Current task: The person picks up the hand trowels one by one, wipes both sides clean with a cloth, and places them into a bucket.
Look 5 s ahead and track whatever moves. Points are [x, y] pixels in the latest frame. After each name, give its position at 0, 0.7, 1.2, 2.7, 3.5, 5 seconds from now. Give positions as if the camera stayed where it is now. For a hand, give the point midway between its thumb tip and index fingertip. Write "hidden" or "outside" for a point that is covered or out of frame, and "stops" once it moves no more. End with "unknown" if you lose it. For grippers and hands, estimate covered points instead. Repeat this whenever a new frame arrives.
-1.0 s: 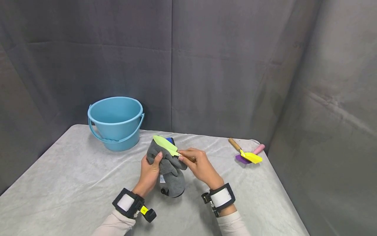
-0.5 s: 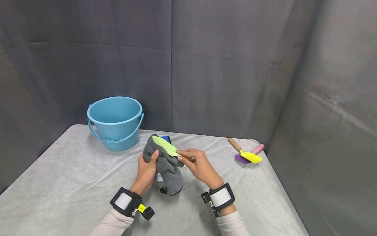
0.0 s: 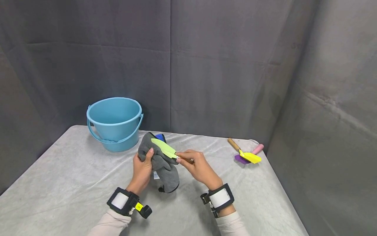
gray and blue cloth: [160, 165] [152, 158] [151, 157] [170, 172] [161, 165] [132, 153]
light green trowel with wooden handle: [171, 153] [170, 153] [170, 154] [171, 151] [171, 153] [168, 130]
left hand: [156, 145] [146, 140] [144, 140] [166, 151] [155, 145] [136, 144]
right hand: [177, 155] [175, 156] [176, 156] [178, 154] [177, 156] [173, 133]

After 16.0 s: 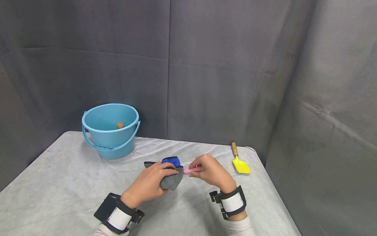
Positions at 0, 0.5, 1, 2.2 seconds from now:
gray and blue cloth: [170, 175] [167, 175] [163, 172] [152, 162]
left hand: [175, 178] [171, 178] [167, 175] [157, 160]

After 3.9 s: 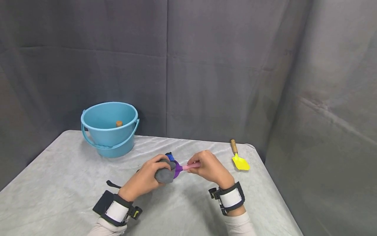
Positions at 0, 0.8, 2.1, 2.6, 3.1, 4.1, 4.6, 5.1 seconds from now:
gray and blue cloth: [165, 171] [159, 169] [166, 167] [166, 173] [160, 170] [149, 162] [160, 164] [164, 168]
left hand: [171, 173] [165, 171] [174, 167] [172, 175] [165, 171] [156, 163] [167, 164] [170, 168]

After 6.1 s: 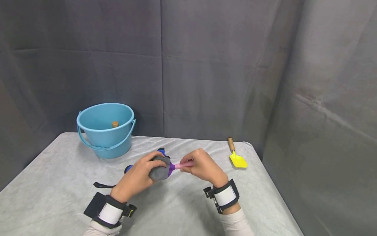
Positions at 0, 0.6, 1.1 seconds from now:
gray and blue cloth: [160, 168] [152, 165] [143, 154]
purple trowel with pink handle: [172, 167] [175, 165] [185, 148]
left hand: [164, 169] [159, 167] [152, 152]
right hand: [181, 165] [185, 163] [194, 152]

